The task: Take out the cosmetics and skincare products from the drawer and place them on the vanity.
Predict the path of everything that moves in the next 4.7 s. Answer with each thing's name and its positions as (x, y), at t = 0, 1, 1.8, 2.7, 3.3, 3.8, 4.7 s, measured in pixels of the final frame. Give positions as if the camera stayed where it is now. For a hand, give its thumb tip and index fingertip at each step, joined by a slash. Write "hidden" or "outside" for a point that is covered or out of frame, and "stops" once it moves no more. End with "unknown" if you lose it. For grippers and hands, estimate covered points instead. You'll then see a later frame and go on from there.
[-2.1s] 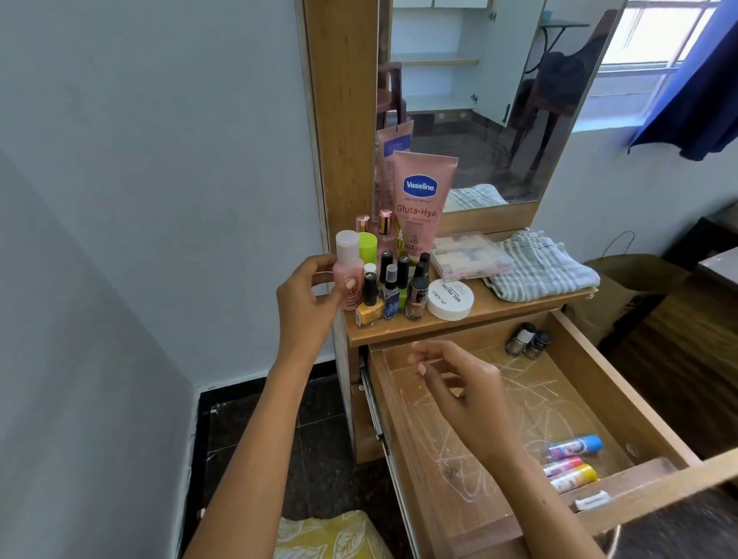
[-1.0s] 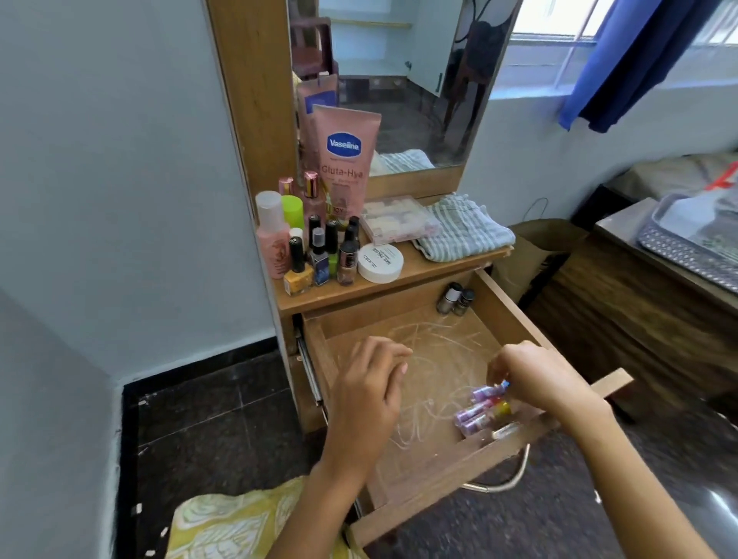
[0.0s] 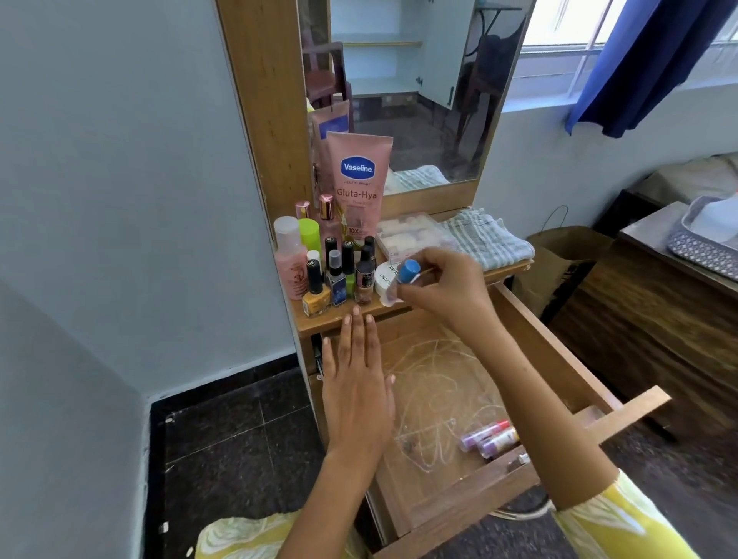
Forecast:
blue lip balm tube: (402, 279) (391, 285) (376, 277) stops
red lip balm tube: (485, 433) (485, 433) (485, 433) (451, 399) (432, 380) (364, 278) (338, 290)
left hand: (390, 377)/(363, 318) (385, 369)/(362, 318) (384, 365)/(361, 317) (386, 352)/(364, 304) (383, 355)/(365, 305) (385, 352)/(366, 302) (376, 375)/(343, 321)
right hand: (392, 293)/(399, 274) (389, 292)/(396, 283) (410, 319)/(408, 303) (438, 418)/(435, 401) (435, 381)/(430, 369) (363, 278)/(371, 274) (341, 304)/(350, 297)

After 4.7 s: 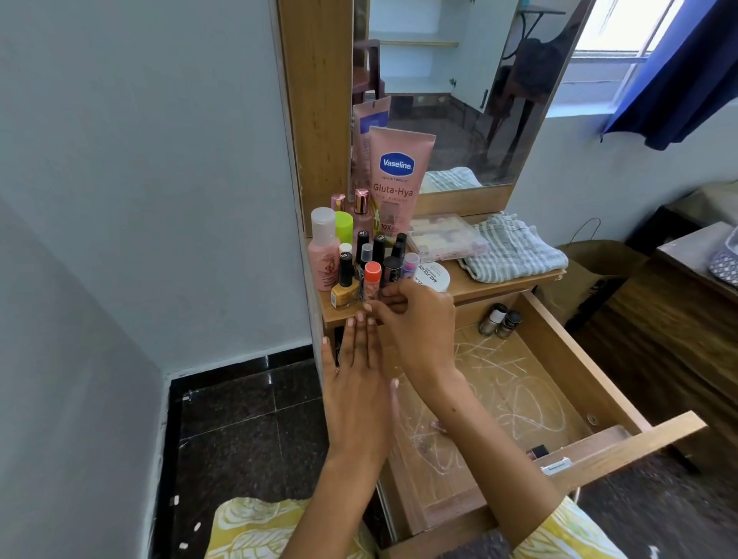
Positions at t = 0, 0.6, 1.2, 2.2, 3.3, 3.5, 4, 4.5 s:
red lip balm tube: (371, 284) (373, 284) (371, 285) (371, 285) (404, 290) (425, 310) (386, 287) (374, 280)
yellow lip balm tube: (439, 426) (439, 426) (454, 430) (328, 332) (326, 288) (332, 290) (346, 291) (350, 286)
left hand: (397, 372)/(369, 316) (394, 376)/(366, 320) (397, 373)/(369, 318) (342, 343)/(325, 312) (338, 300)/(324, 279) (345, 303)/(332, 284) (358, 302)/(344, 286) (359, 303)/(345, 288)
right hand: (369, 299)/(378, 292) (375, 301)/(387, 298) (463, 429)/(459, 409) (337, 345)/(331, 325) (399, 286)/(411, 272) (430, 317)/(418, 309) (373, 305)/(383, 287) (367, 297)/(378, 287)

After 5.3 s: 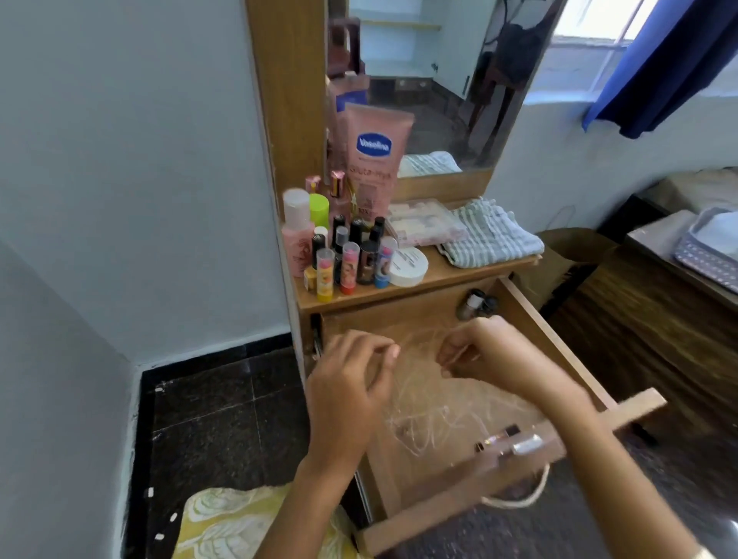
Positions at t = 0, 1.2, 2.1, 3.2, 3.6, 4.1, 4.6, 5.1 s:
peach lip gloss with black cap: (497, 438) (447, 311) (452, 250) (437, 249) stops
small glass bottle with black cap: (487, 307) hidden hidden (493, 310) (461, 250) (414, 238) stops
small glass bottle with black cap and white label: (469, 304) (469, 304) (469, 304) (469, 304) (469, 304) (469, 304) (469, 304) (476, 321)
left hand: (394, 346)/(392, 342) (420, 351)/(397, 305) (419, 373)/(395, 311) (436, 346)/(408, 288) (433, 344)/(406, 288) (437, 344)/(407, 292) (432, 342)/(408, 289) (427, 335)/(410, 284)
right hand: (444, 378)/(440, 367) (433, 319)/(436, 307) (450, 250)/(458, 238) (494, 309)/(494, 304) (453, 262)/(465, 250) (410, 240)/(411, 228) (485, 298)/(489, 295) (466, 315)/(480, 304)

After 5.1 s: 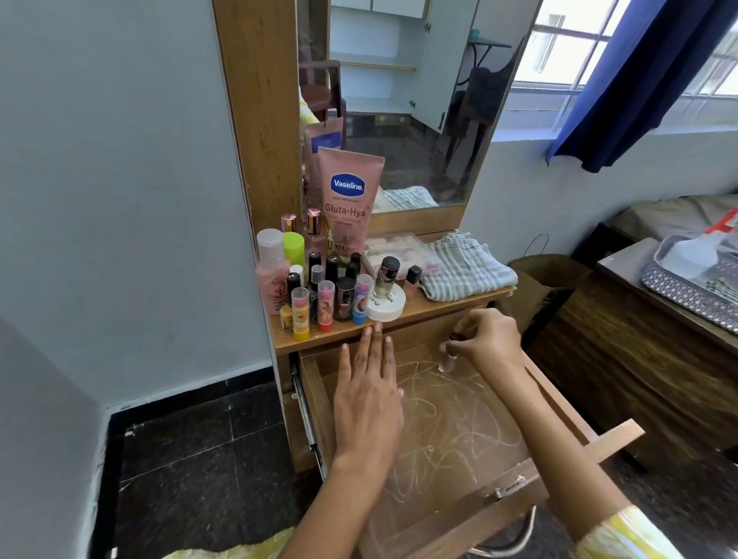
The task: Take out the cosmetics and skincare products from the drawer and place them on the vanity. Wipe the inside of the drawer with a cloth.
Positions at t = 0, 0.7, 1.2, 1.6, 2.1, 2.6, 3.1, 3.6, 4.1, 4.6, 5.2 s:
small glass bottle with black cap and white label: (452, 352) (389, 282) stops
green and white striped cloth: (465, 266) (465, 266) (465, 266) (465, 266) (464, 264) (475, 263) (498, 304) (527, 362) (496, 392) (496, 409) (409, 394)
left hand: (403, 369)/(384, 318) (407, 372)/(389, 319) (400, 371)/(388, 319) (401, 372)/(390, 321) (441, 403)/(427, 337) (479, 322)/(454, 274) (493, 307)/(458, 272) (472, 343)/(458, 300) (371, 461)/(354, 381) (375, 487)/(354, 390) (355, 448)/(344, 379)
right hand: (443, 345)/(456, 334) (383, 291)/(397, 264) (380, 292)/(402, 269) (381, 298)/(401, 274) (455, 295)/(462, 278) (468, 297)/(459, 289) (496, 336)/(495, 339) (538, 336)/(521, 331) (512, 353)/(496, 350) (513, 369)/(497, 367) (381, 411)/(385, 367)

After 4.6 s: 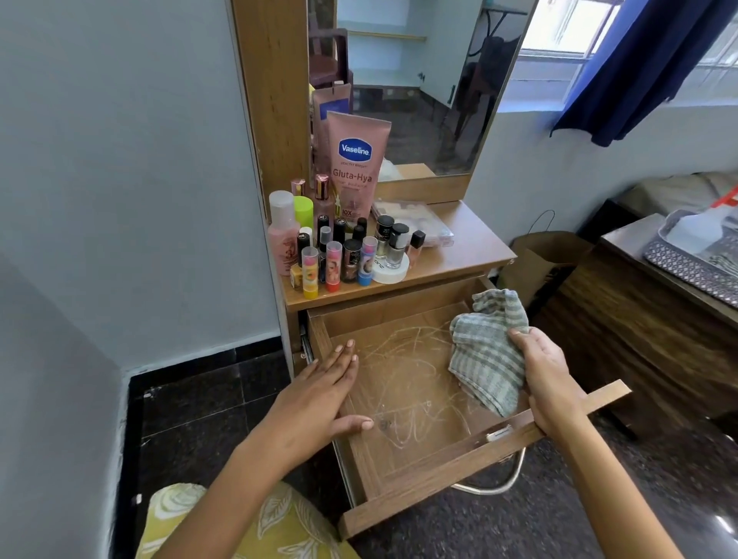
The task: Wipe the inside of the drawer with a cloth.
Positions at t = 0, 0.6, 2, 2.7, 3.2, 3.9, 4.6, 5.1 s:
green and white striped cloth: (490, 349) (412, 345) (384, 348) (442, 343) (449, 333) (449, 354) (439, 338) (446, 339)
left hand: (380, 424)/(361, 345) (361, 393)/(352, 334) (360, 390)/(344, 327) (359, 390)/(339, 329) (385, 354)/(340, 315) (378, 351)/(343, 318) (378, 355)/(343, 326) (381, 353)/(352, 321)
right hand: (510, 327)/(495, 325) (385, 368)/(389, 329) (347, 390)/(339, 344) (399, 366)/(412, 324) (432, 347)/(447, 311) (428, 350)/(469, 326) (417, 320)/(460, 306) (411, 345)/(438, 308)

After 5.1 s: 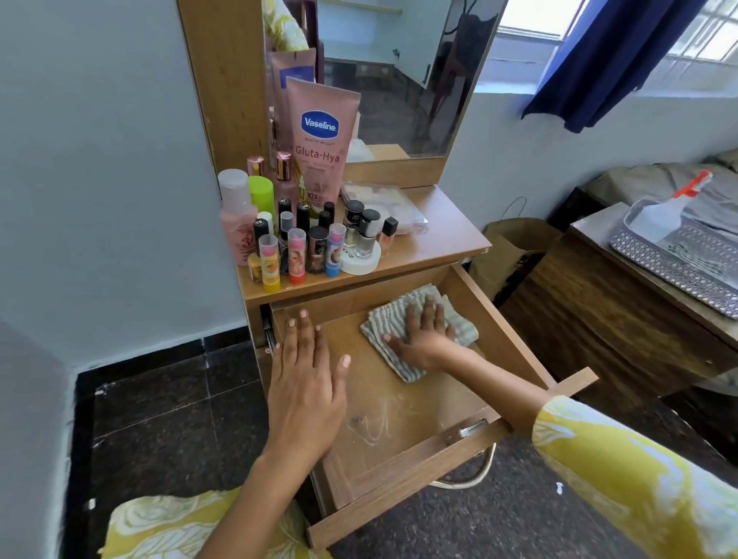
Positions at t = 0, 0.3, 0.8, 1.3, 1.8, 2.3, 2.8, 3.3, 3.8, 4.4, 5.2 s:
green and white striped cloth: (417, 331) (381, 370) (380, 391) (371, 402) (357, 389) (424, 372) (379, 403) (405, 378) (447, 354) (450, 365) (454, 362)
left hand: (348, 351)/(318, 315) (328, 361)/(306, 311) (329, 353)/(304, 310) (327, 355)/(305, 311) (338, 342)/(305, 309) stops
right hand: (381, 337)/(410, 299) (373, 402)/(351, 350) (389, 426)/(347, 380) (378, 443)/(330, 402) (345, 465)/(311, 381) (410, 393)/(399, 321) (363, 404)/(375, 364) (354, 392)/(390, 348) (389, 350)/(430, 322) (405, 367)/(446, 340) (402, 365)/(443, 335)

